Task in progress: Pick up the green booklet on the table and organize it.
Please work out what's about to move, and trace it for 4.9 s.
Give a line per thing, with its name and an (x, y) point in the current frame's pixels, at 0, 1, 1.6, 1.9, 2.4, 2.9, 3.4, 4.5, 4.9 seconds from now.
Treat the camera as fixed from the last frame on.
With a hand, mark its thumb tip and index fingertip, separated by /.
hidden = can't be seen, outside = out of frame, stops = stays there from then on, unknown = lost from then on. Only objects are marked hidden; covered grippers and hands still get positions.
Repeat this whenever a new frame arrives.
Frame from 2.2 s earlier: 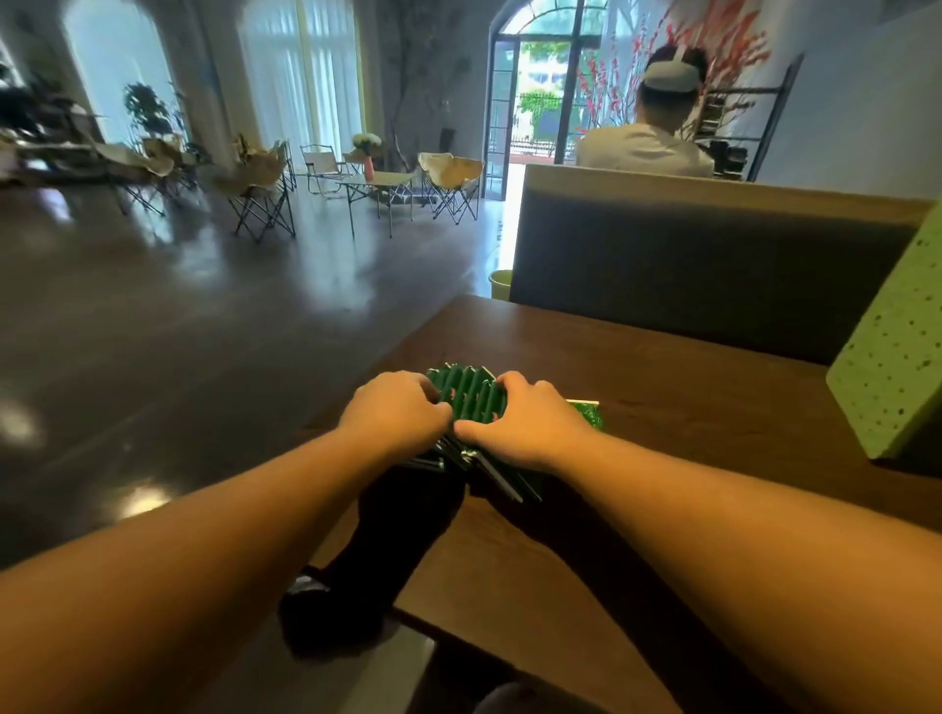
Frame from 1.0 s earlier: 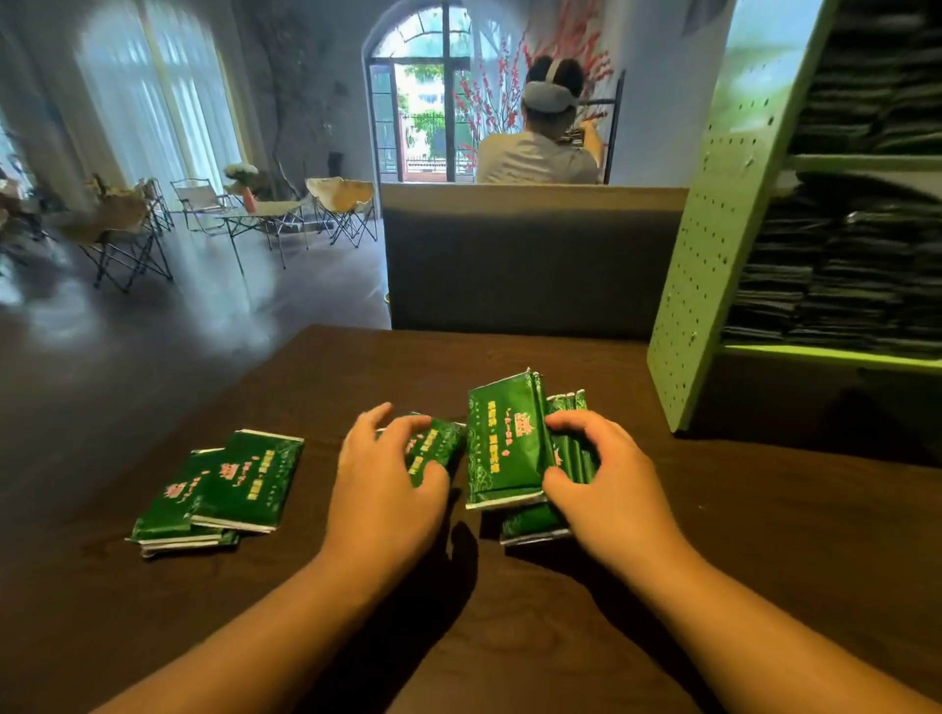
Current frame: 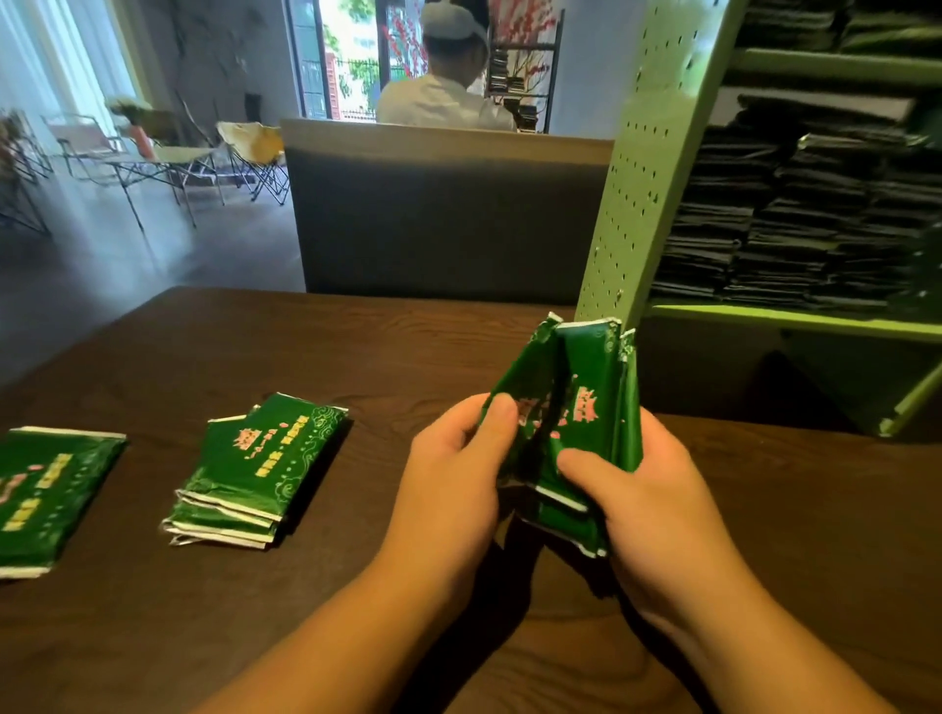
stack of green booklets: (571, 427) (542, 446) (574, 443) (589, 433) (556, 437) (544, 431) (559, 441) (573, 410) (682, 224)
left hand: (507, 398)/(541, 410) (527, 413)/(541, 402) (548, 431)/(573, 411) (538, 478)/(555, 426) (575, 448)/(565, 396) (530, 437)/(521, 398) (544, 455)/(558, 409) (576, 439)/(552, 390) (739, 209)/(725, 229)
right hand: (549, 456)/(554, 411) (547, 436)/(539, 391) (585, 430)/(601, 386) (641, 399)/(655, 364) (605, 401)/(566, 367) (626, 402)/(586, 398) (582, 428)/(562, 394) (575, 424)/(614, 349) (709, 396)/(714, 260)

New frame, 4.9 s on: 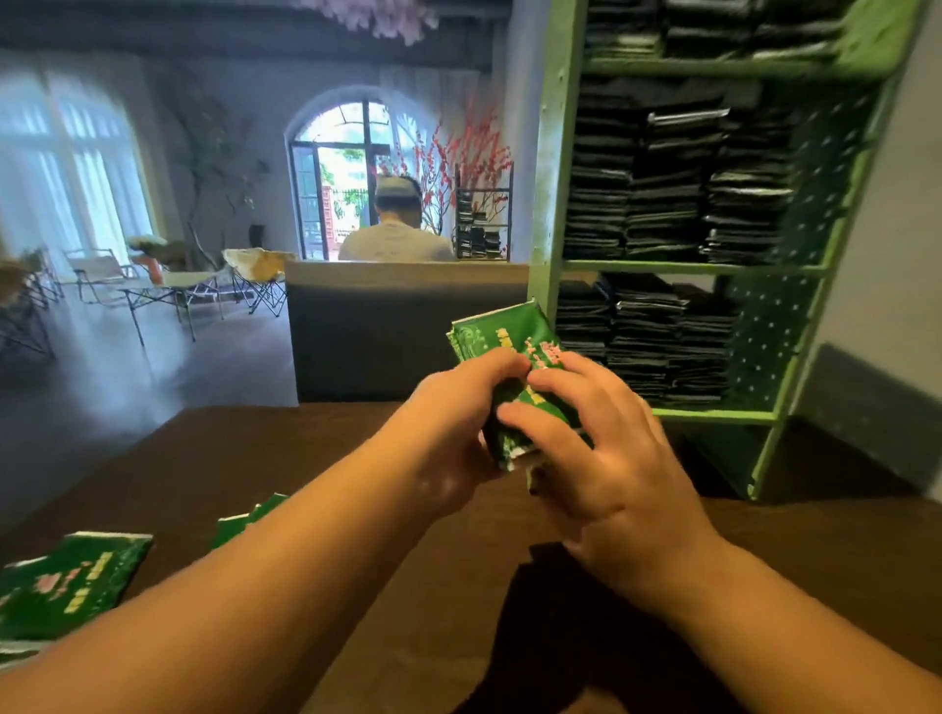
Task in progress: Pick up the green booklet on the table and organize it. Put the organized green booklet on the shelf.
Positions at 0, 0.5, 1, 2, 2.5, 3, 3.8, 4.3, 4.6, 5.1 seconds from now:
stack of green booklets: (512, 375) (682, 140) outside outside outside outside hidden hidden hidden hidden
small pile of green booklets: (247, 518) (247, 518) (247, 518) (247, 518) (247, 518) (247, 518) (247, 518) (254, 534) (242, 518) (351, 529)
small pile of green booklets: (66, 589) (66, 589) (66, 589) (66, 589) (66, 589) (66, 589) (66, 589) (94, 582) (176, 574) (339, 553)
left hand: (535, 369)/(544, 373) (652, 78)/(664, 204) outside/(663, 72) (565, 70)/(573, 98) (570, 83)/(582, 96) (521, 84)/(521, 101) (142, 482)/(155, 474) (46, 600)/(45, 574) (120, 600)/(122, 569) (327, 531)/(327, 488)
right hand: (535, 470)/(509, 401) (715, 156)/(689, 103) outside outside outside outside (233, 516)/(222, 463) (155, 612)/(190, 574) (221, 594)/(219, 559) (337, 572)/(316, 509)

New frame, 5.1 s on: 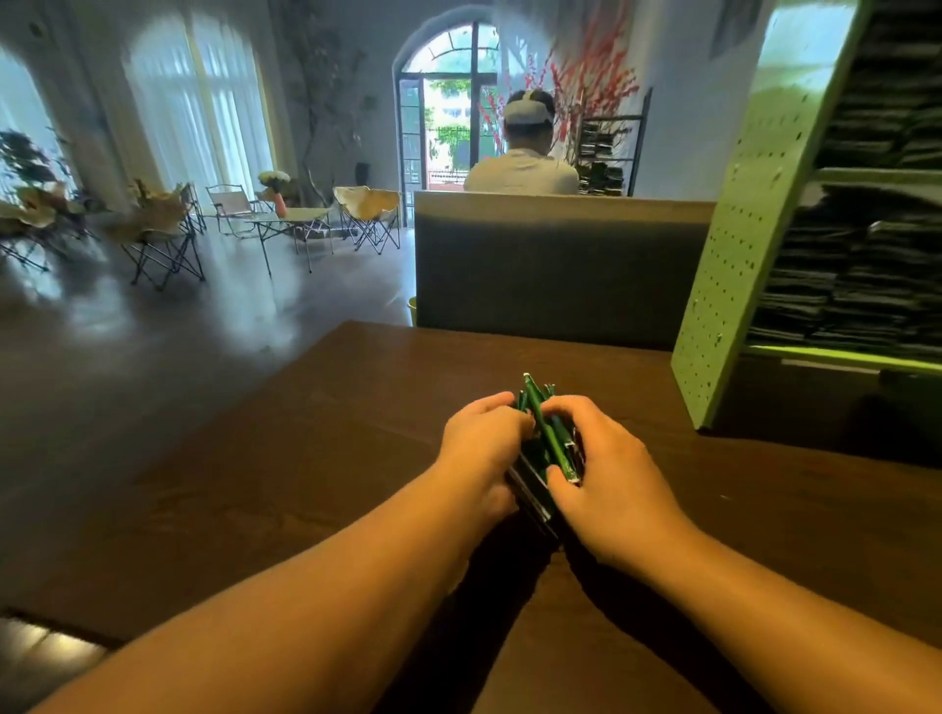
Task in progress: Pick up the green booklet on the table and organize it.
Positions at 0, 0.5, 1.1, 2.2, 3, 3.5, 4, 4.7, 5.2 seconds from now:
small pile of green booklets: (552, 434) (675, 425) (707, 453) (720, 443) (718, 439) (729, 436) (707, 452) (724, 447) (736, 439)
small pile of green booklets: (527, 456) (648, 407) (653, 405) (648, 414) (649, 408) (633, 400) (649, 395) (642, 419) (647, 416)
left hand: (531, 432)/(522, 395) (653, 440)/(651, 390) (678, 432)/(660, 392) (613, 415)/(629, 394) (659, 412)/(671, 394) (656, 425)/(650, 386) (663, 385)/(669, 406) (669, 452)/(670, 410) (667, 445)/(665, 396)
right hand: (548, 468)/(534, 408) (703, 422)/(688, 374) (688, 459)/(673, 433) (718, 437)/(686, 414) (705, 457)/(693, 421) (705, 451)/(716, 419) (714, 472)/(682, 428) (715, 445)/(706, 421) (709, 446)/(719, 417)

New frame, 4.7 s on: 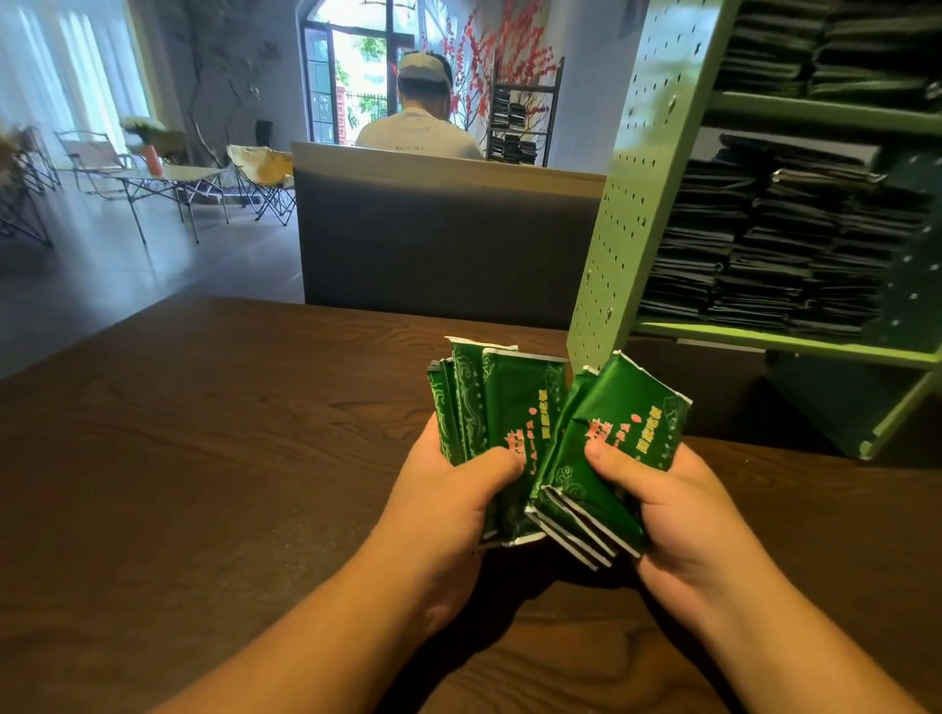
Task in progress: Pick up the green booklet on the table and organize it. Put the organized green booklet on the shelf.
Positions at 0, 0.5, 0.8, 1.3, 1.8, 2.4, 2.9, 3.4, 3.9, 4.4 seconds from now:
small pile of green booklets: (596, 456) (610, 445) (593, 453) (574, 461) (558, 468) (561, 468) (550, 454) (619, 429) outside outside
small pile of green booklets: (486, 427) (493, 422) (495, 416) (501, 431) (544, 410) (555, 421) (551, 403) (614, 387) outside outside
left hand: (529, 466)/(532, 409) (526, 457)/(524, 392) (558, 455)/(527, 400) (542, 492)/(535, 415) (547, 527)/(510, 367) (534, 527)/(534, 418) (534, 512)/(528, 404) (599, 438)/(629, 349) outside/(850, 175) (553, 18)/outside
right hand: (585, 454)/(580, 419) (581, 453)/(594, 414) (581, 467)/(559, 419) (561, 495)/(546, 426) (522, 531)/(565, 381) (549, 523)/(556, 418) (549, 507)/(563, 410) (603, 468)/(623, 383) (907, 357)/outside (546, 51)/outside

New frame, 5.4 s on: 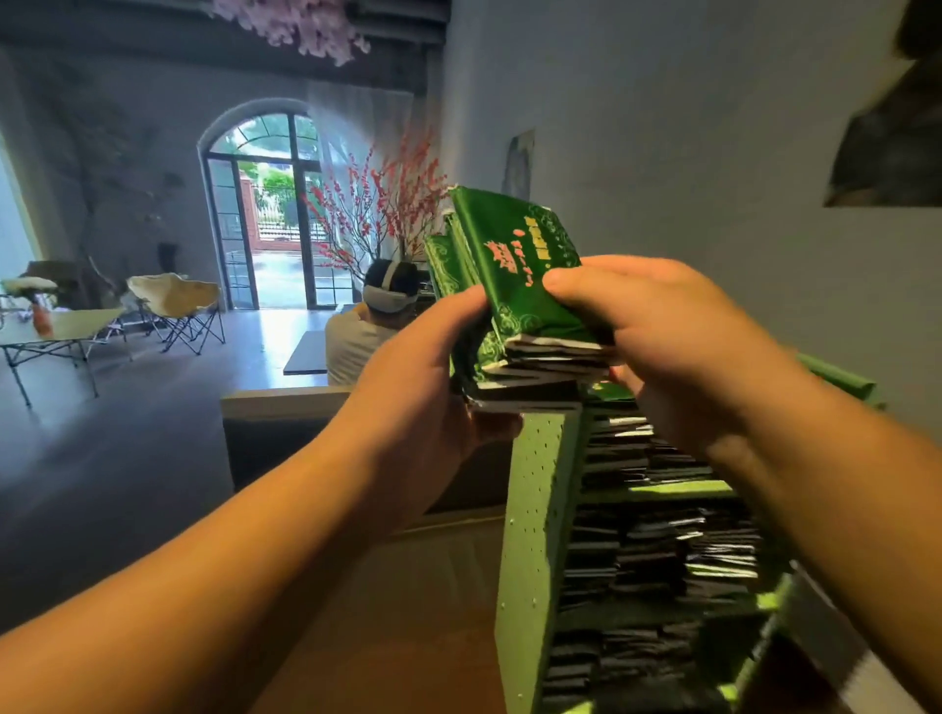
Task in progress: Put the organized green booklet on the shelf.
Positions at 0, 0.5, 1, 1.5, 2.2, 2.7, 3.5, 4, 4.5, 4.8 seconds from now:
small pile of green booklets: (527, 287) (832, 294) (827, 300) (757, 363) (754, 378) (799, 400) stops
small pile of green booklets: (493, 331) (735, 315) (744, 309) (669, 266) (673, 287) (628, 293) (576, 276) (722, 298) (727, 361) (714, 366)
left hand: (507, 295)/(556, 302) (772, 301)/(806, 304) (751, 287)/(766, 301) (673, 253)/(683, 258) (672, 270)/(682, 277) (629, 274)/(628, 282) (570, 259)/(572, 261) (699, 284)/(683, 316) (712, 391)/(678, 366) (713, 393)/(684, 360)
right hand: (543, 286)/(532, 315) (800, 300)/(779, 306) (811, 303)/(792, 309) (767, 362)/(752, 349) (764, 345)/(747, 326) (683, 355)/(680, 328) (607, 337)/(594, 339) (724, 299)/(717, 297) (764, 354)/(764, 357) (744, 352)/(742, 329)

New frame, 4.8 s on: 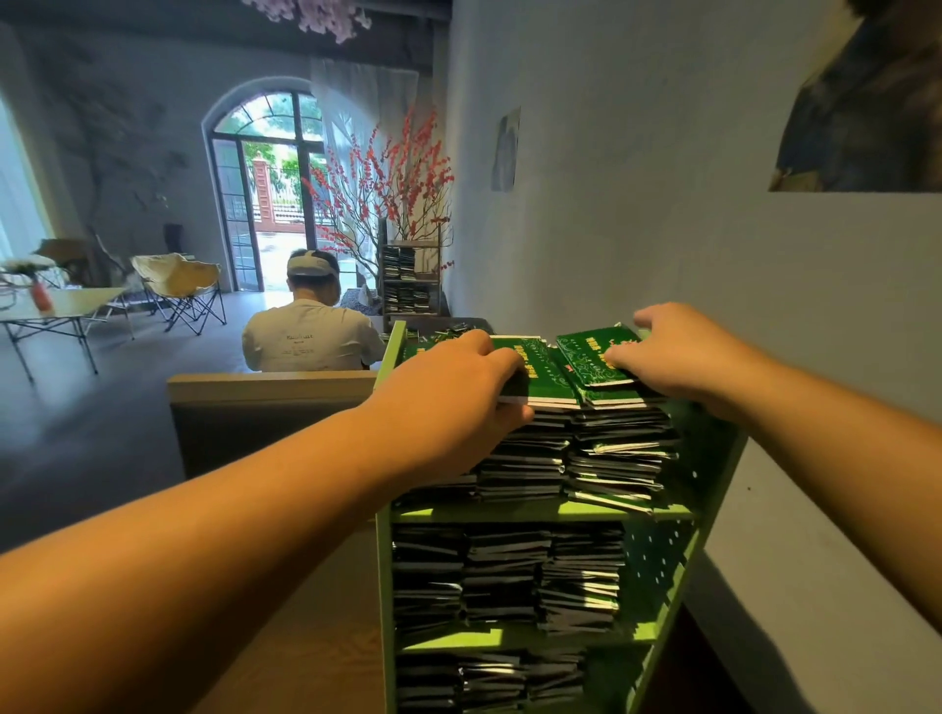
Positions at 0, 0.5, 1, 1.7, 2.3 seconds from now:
small pile of green booklets: (567, 368) (573, 368) (472, 334) (427, 364) (425, 352)
left hand: (536, 401)/(526, 361) (538, 392)/(522, 347) (426, 324)/(440, 294) (437, 379)/(425, 365) (445, 381)/(433, 359)
right hand: (607, 354)/(620, 327) (605, 348)/(604, 326) (503, 305)/(502, 292) (433, 329)/(435, 341) (416, 336)/(436, 350)

